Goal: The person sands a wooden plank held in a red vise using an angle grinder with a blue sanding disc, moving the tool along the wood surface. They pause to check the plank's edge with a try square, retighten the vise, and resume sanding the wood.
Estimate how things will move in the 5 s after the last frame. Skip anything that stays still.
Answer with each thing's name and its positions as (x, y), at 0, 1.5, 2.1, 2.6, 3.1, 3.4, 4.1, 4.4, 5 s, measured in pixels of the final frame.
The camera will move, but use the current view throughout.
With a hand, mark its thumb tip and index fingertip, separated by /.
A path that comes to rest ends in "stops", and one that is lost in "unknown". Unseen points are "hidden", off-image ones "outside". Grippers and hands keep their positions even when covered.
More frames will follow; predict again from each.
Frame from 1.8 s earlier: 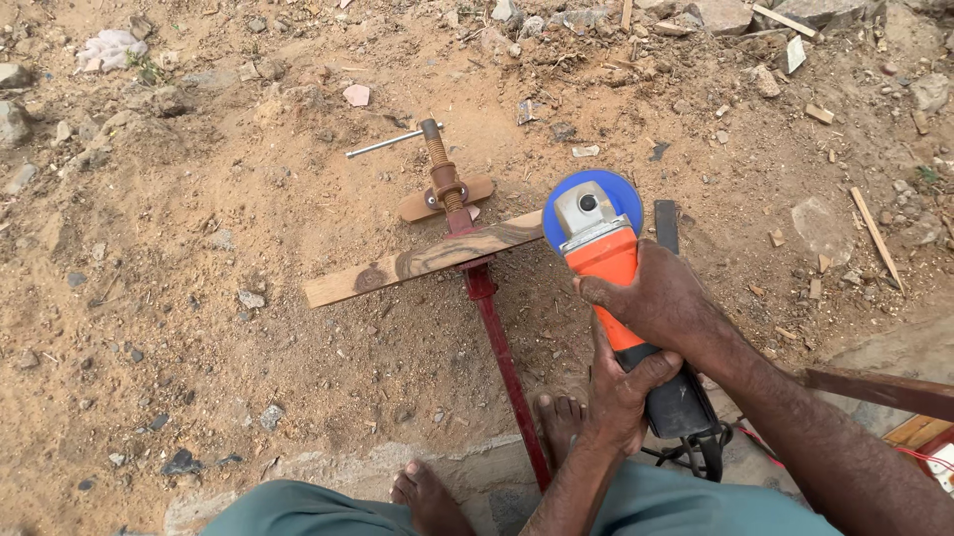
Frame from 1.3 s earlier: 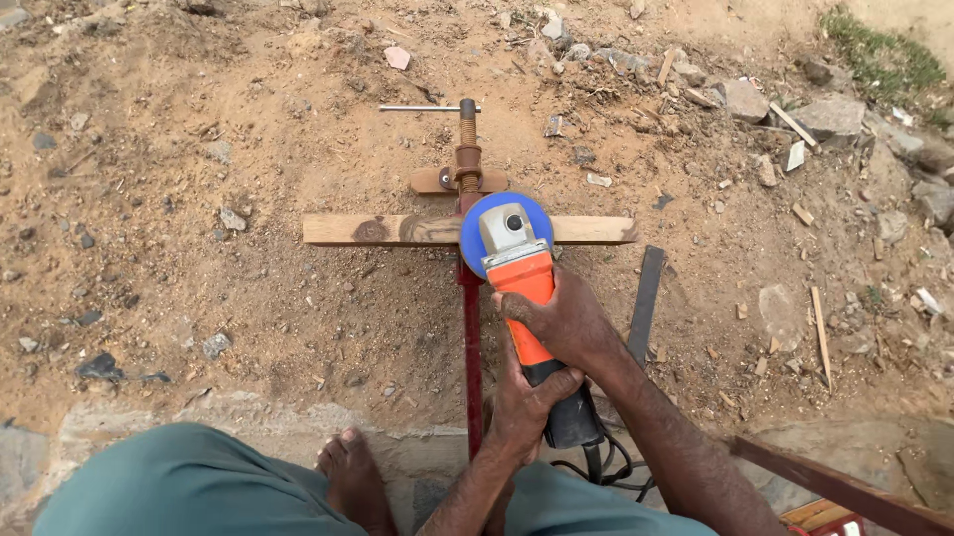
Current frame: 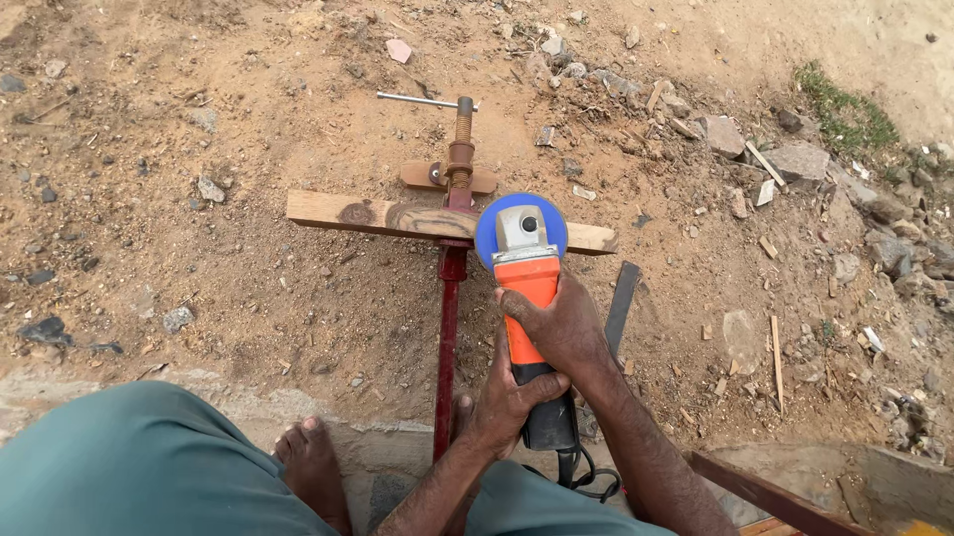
orange angle grinder with blue disc: (531, 304) (506, 320) (581, 333) (499, 316) (558, 329) (607, 336) (585, 319) (634, 321) (561, 329)
left hand: (564, 378)/(523, 312) (547, 392)/(507, 328) (618, 400)/(576, 332) (543, 394)/(500, 333) (598, 403)/(548, 335) (639, 406)/(598, 338) (619, 393)/(569, 313) (670, 398)/(608, 309) (603, 401)/(535, 323)
right hand: (501, 296)/(521, 286) (482, 312)/(515, 320) (559, 317)/(580, 318) (474, 314)/(499, 322) (536, 322)/(559, 325) (586, 316)/(590, 312) (558, 309)/(576, 305) (613, 300)/(624, 305) (532, 319)/(547, 312)

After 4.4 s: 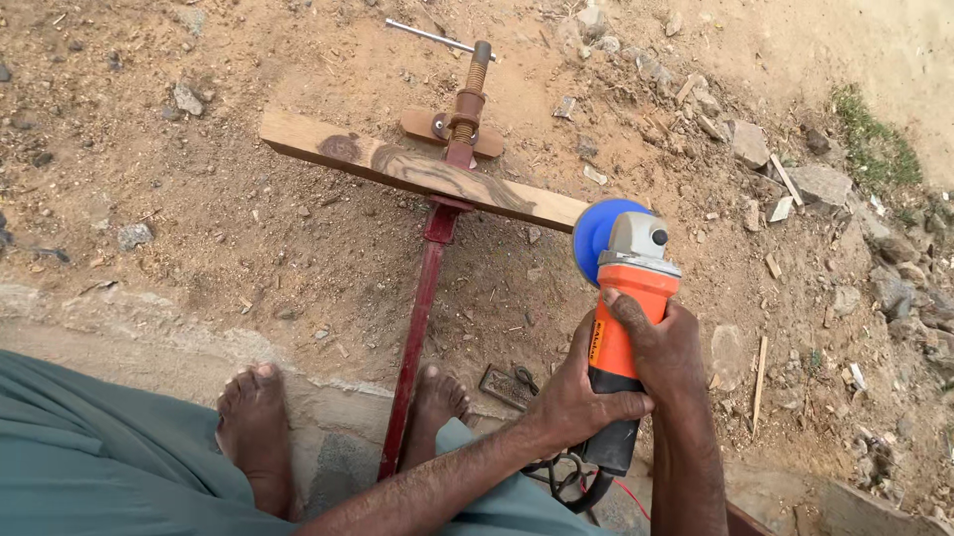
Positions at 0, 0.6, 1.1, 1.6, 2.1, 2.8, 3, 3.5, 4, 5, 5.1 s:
orange angle grinder with blue disc: (628, 322) (548, 317) (614, 327) (492, 284) (565, 313) (449, 298) (477, 317) (540, 333) (435, 294) (605, 350) (611, 352)
left hand: (651, 409)/(602, 305) (579, 400)/(521, 306) (636, 414)/(597, 309) (528, 371)/(475, 291) (589, 397)/(552, 303) (483, 389)/(445, 322) (513, 413)/(480, 343) (569, 418)/(538, 347) (463, 390)/(434, 327) (633, 425)/(600, 346) (637, 428)/(606, 350)
right hand: (608, 296)/(619, 304) (519, 301)/(536, 297) (595, 313)/(609, 308) (464, 275)/(483, 264) (539, 301)/(564, 298) (427, 288)/(470, 269) (453, 313)/(493, 305) (512, 314)/(553, 318) (410, 289)/(448, 281) (586, 321)/(583, 325) (593, 320)/(587, 333)

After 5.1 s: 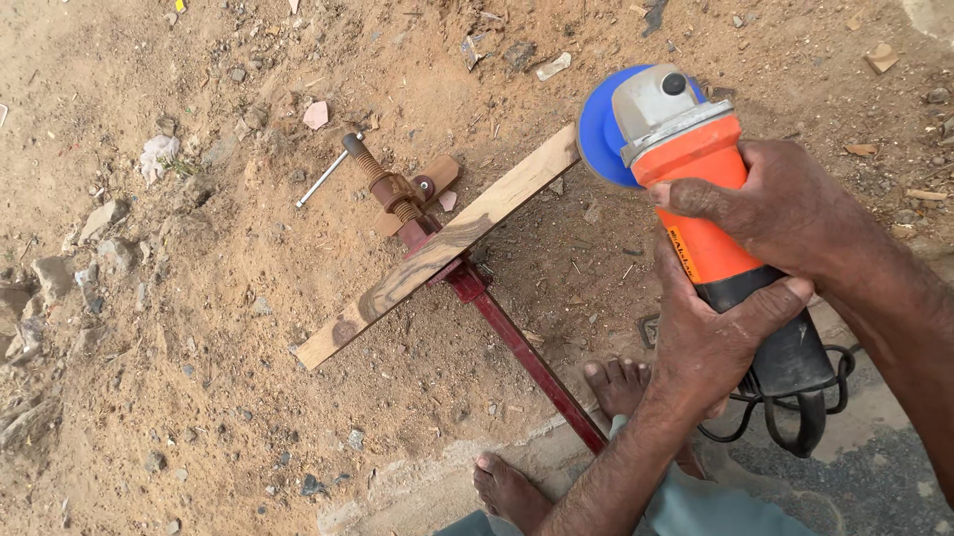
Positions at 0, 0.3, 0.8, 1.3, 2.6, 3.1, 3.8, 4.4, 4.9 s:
orange angle grinder with blue disc: (710, 208) (552, 305) (630, 265) (719, 201) (692, 200) (746, 170) (546, 274) (678, 209) (782, 189)
left hand: (800, 287)/(706, 206) (649, 381)/(587, 308) (711, 344)/(640, 271) (803, 278)/(682, 206) (763, 300)/(645, 215) (832, 257)/(683, 186) (640, 346)/(584, 288) (786, 268)/(683, 211) (881, 290)/(733, 192)
right hand: (653, 200)/(680, 197) (524, 327)/(550, 278) (575, 285)/(595, 241) (676, 200)/(685, 189) (638, 217)/(654, 196) (715, 155)/(710, 160) (514, 300)/(552, 269) (646, 194)/(648, 187) (799, 136)/(762, 144)

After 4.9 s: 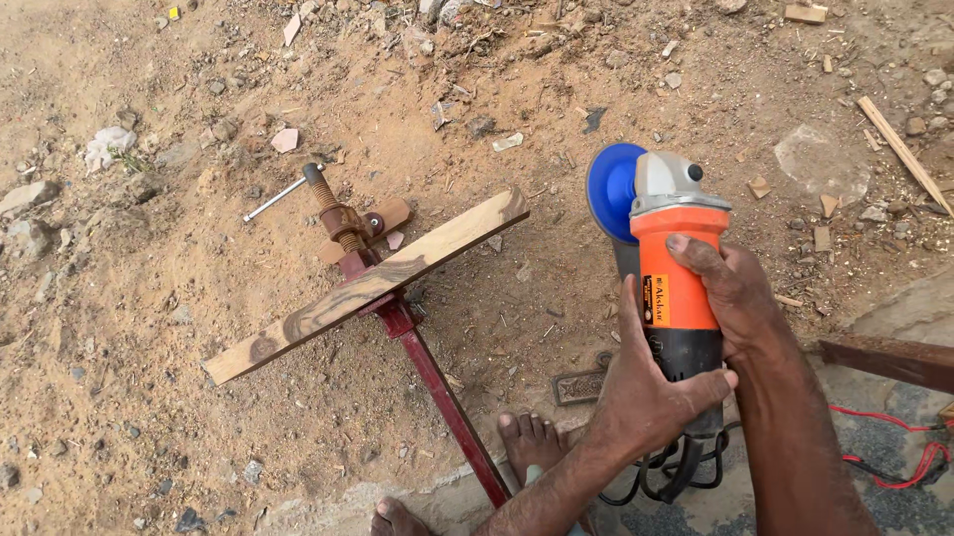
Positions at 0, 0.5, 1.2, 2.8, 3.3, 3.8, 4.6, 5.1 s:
orange angle grinder with blue disc: (678, 283) (737, 285) (710, 305) (734, 418) (756, 432) (756, 432) (756, 432) hidden
wooden plank: (377, 283) (377, 283) (377, 283) (377, 283) (377, 283) (377, 283) (378, 276) (387, 252)
vise screw with silver handle: (283, 194) (283, 194) (283, 194) hidden hidden hidden (320, 168) (335, 153)
left hand: (731, 376)/(632, 279) (717, 459)/(664, 347) (727, 464)/(705, 399) unknown
right hand: (682, 241)/(661, 243) (734, 282)/(691, 254) (740, 313)/(673, 270) (720, 467)/(792, 450) unknown

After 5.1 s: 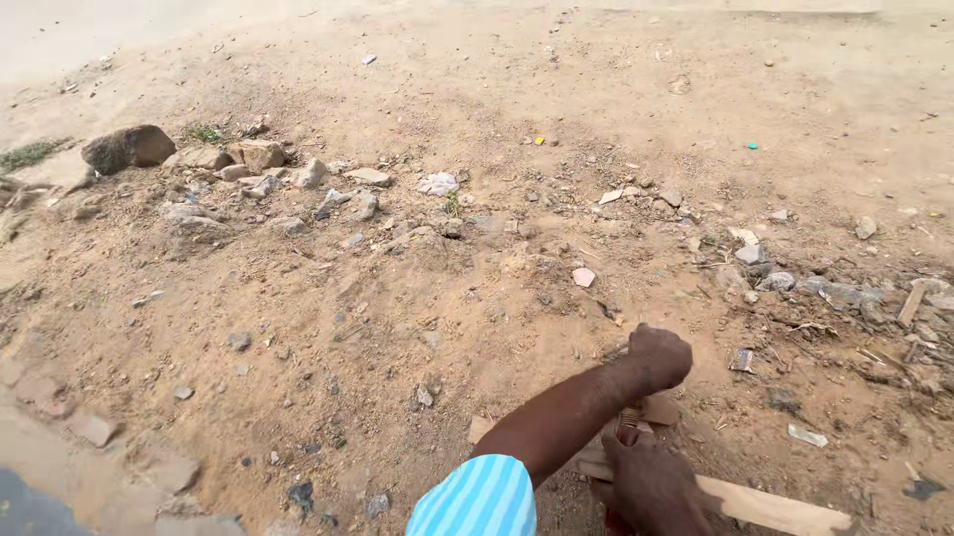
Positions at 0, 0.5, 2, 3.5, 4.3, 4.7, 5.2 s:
wooden plank: (641, 473) (641, 474) (601, 467) outside outside outside outside
dark metal try square: outside outside outside (741, 317) (647, 354) (662, 334) (689, 323)
vise screw with silver handle: (629, 348) (675, 335) hidden (635, 356) stops
left hand: (687, 358)/(682, 348) (727, 335)/(698, 331) (549, 486)/(602, 503) outside outside outside outside
right hand: (597, 488)/(607, 447) (591, 488)/(608, 460) outside (841, 491)/(861, 469) (747, 465)/(763, 434) (767, 461)/(780, 433) (771, 444)/(789, 421)

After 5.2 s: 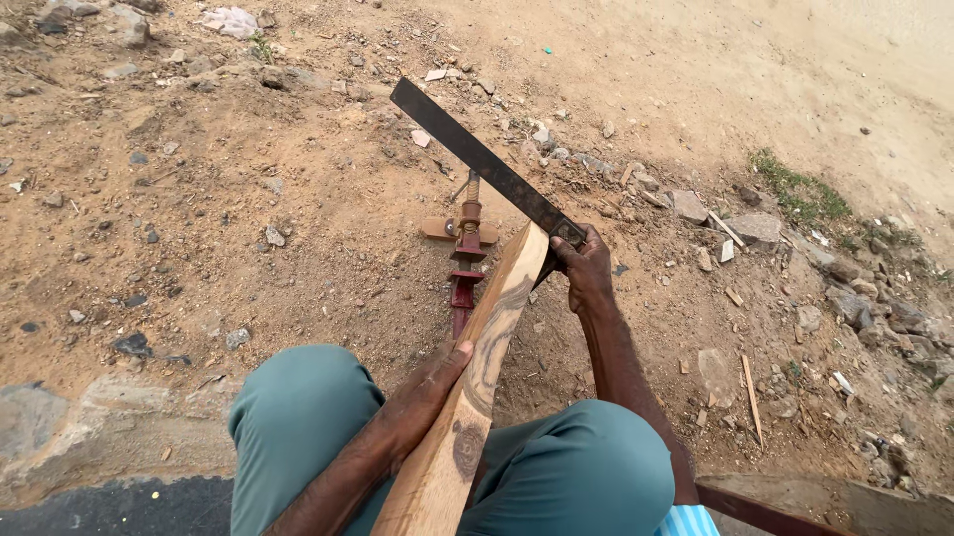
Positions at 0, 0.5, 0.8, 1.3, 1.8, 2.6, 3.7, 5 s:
wooden plank: (486, 345) (497, 340) (504, 326) (517, 297) (531, 270) (515, 234) (501, 230) (487, 221)
dark metal try square: (498, 174) (503, 168) (508, 156) (504, 141) (501, 131) (451, 149) (416, 182) (384, 203)
left hand: (463, 348)/(468, 356) (481, 328)/(493, 353) (492, 303)/(508, 329) (500, 271)/(517, 297) (507, 245)/(524, 271) (485, 228)/(513, 251) (480, 198)/(503, 223) (460, 215)/(469, 194)
right hand: (549, 232)/(559, 218) (556, 233)/(567, 218) (561, 223)/(573, 205) (562, 216)/(573, 200) (565, 213)/(577, 196) (553, 234)/(563, 218) (532, 262)/(542, 242) (519, 260)/(526, 242)

